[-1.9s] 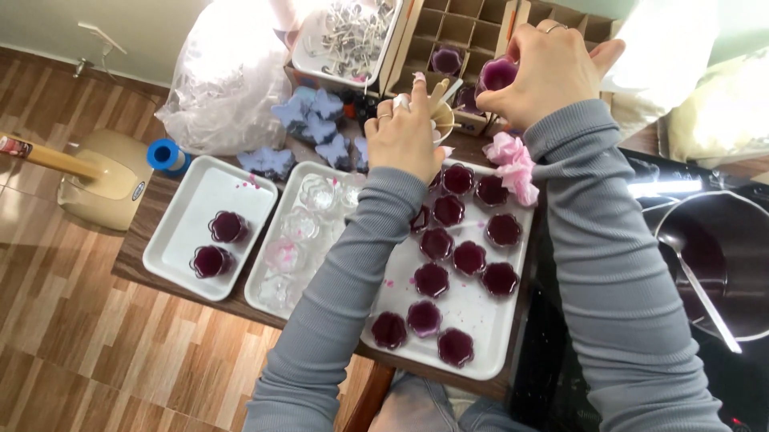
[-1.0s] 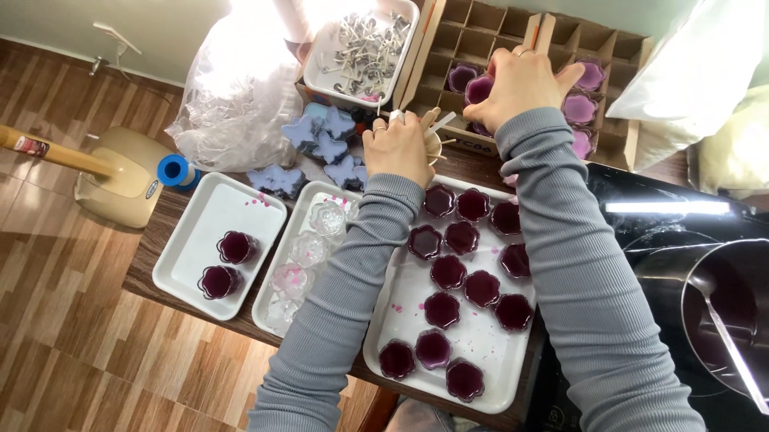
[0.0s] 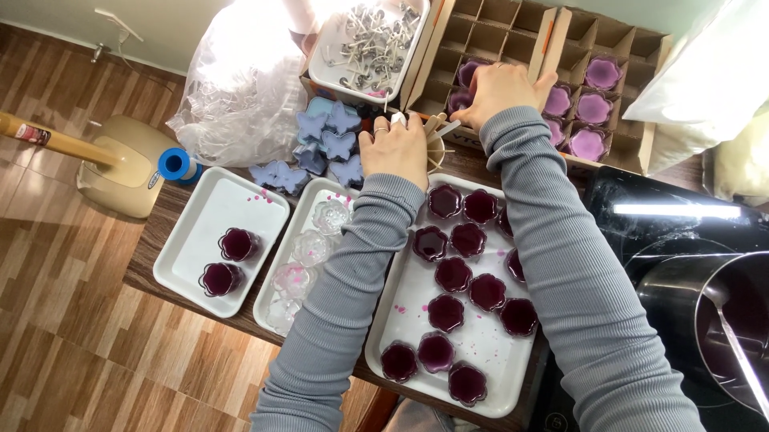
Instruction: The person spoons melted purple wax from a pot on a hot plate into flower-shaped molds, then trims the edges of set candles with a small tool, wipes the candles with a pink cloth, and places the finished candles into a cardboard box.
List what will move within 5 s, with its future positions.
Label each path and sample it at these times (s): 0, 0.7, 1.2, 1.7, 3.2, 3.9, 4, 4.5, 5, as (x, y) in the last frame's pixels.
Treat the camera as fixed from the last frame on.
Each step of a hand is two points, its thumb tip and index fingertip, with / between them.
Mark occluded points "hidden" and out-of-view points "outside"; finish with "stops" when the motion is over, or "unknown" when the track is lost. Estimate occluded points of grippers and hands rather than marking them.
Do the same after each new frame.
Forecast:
purple candle in flower-shaped glass: (478, 98) (490, 118) (501, 137) stops
purple candle in flower-shaped glass: (435, 352) (435, 352) (435, 352) (435, 352) (418, 355) (412, 351) (411, 347) (405, 329) (406, 314)
left hand: (412, 158)/(407, 121) (416, 155)/(414, 122) (435, 236)/(426, 230) (413, 330)/(401, 311) (400, 411)/(378, 349) (389, 401)/(381, 355) (390, 401)/(381, 356) (388, 393)/(381, 346) (394, 381)/(387, 338)
right hand: (452, 121)/(481, 94) (487, 105)/(491, 97) (465, 223)/(467, 215) (442, 387)/(432, 347) (429, 378)/(422, 340) (429, 368)/(416, 337) (430, 361)/(417, 333) (422, 344)/(411, 311) (422, 332)/(416, 296)

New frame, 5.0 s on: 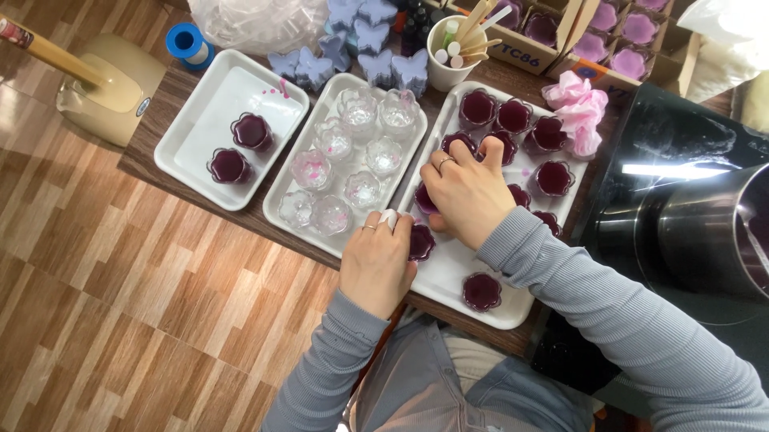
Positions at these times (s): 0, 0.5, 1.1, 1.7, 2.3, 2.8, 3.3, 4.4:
purple candle in flower-shaped glass: (428, 198) (472, 184) (558, 54) outside outside outside stops
left hand: (410, 265)/(407, 219) (423, 261)/(410, 211) (495, 107)/(496, 68) (490, 76)/(492, 60) (494, 79)/(490, 48) (488, 82)/(481, 52) (475, 110)/(465, 77) (459, 110)/(451, 67)
right hand: (439, 223)/(438, 183) (469, 216)/(478, 171) (540, 101)/(567, 54) (521, 15)/outside (514, 25)/outside (545, 5)/outside outside (568, 1)/outside

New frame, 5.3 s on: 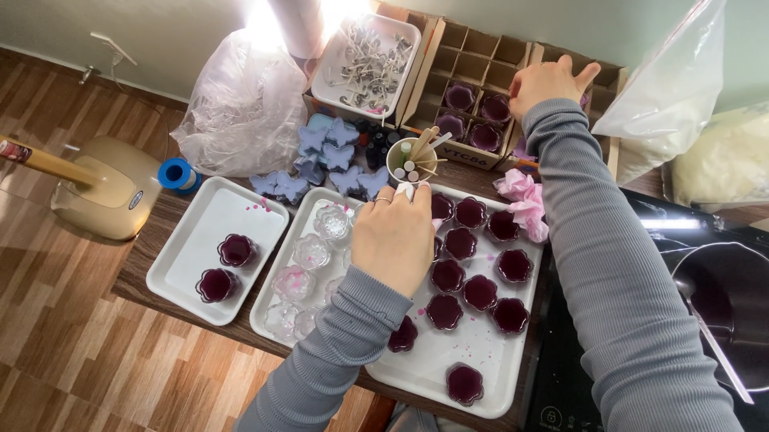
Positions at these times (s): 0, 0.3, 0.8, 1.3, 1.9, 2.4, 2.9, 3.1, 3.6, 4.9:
dark purple candle in flower-shaped glass: (401, 334) (401, 334) (401, 334) (401, 334) (401, 334) (401, 334) (401, 334) (401, 334) (402, 326) (400, 317)
left hand: (429, 224)/(419, 194) (431, 224)/(421, 197) (429, 222)/(420, 195) (434, 214)/(430, 195) (453, 197)/(451, 181) (445, 196)/(444, 175) (448, 227)/(449, 190) (440, 271)/(449, 233) (405, 358)/(399, 308) (393, 339)/(389, 307)
right hand: (516, 107)/(516, 101) (514, 112)/(500, 103) (517, 98)/(511, 98) (516, 88)/(496, 83) (486, 135)/(481, 124) (469, 154)/(470, 142) (476, 193)/(466, 165) (481, 253)/(473, 216) (473, 406)/(464, 353) (470, 409)/(460, 353)

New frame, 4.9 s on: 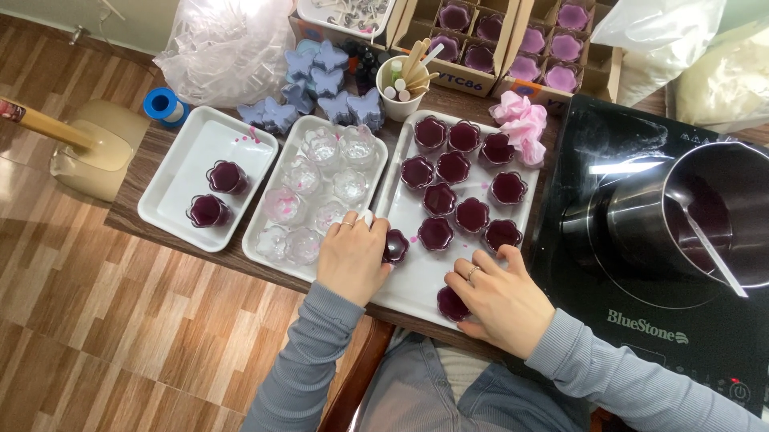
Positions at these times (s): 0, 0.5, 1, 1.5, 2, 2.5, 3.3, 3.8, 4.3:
dark purple candle in flower-shaped glass: (392, 246) (398, 225) (403, 213) stops
dark purple candle in flower-shaped glass: (453, 302) (455, 304) (456, 305) (453, 303) (445, 300) (430, 299) (395, 276) (391, 264) (388, 264)
left hand: (385, 266)/(380, 234) (391, 246)/(385, 213) (398, 235)/(389, 200) (395, 249)/(381, 206) (402, 274)/(389, 245) (399, 276)/(391, 253) (369, 259)/(361, 242) (354, 254)/(347, 235) (362, 253)/(356, 232)
right hand: (461, 327)/(451, 276) (471, 334)/(457, 276) (467, 336)/(454, 278) (468, 328)/(453, 279) (457, 322)/(442, 276) (442, 325)/(427, 274) (407, 301)/(395, 255) (398, 287)/(398, 245) (398, 291)/(396, 239)

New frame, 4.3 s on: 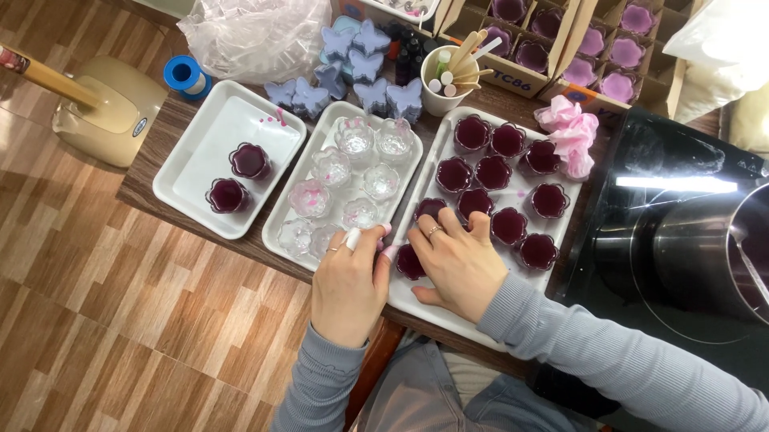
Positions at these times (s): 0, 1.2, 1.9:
left hand: (389, 251)/(383, 229) (397, 169)/(386, 116) (402, 166)/(386, 129)
right hand: (420, 291)/(422, 238) (453, 222)/(462, 204) (414, 164)/(414, 120)

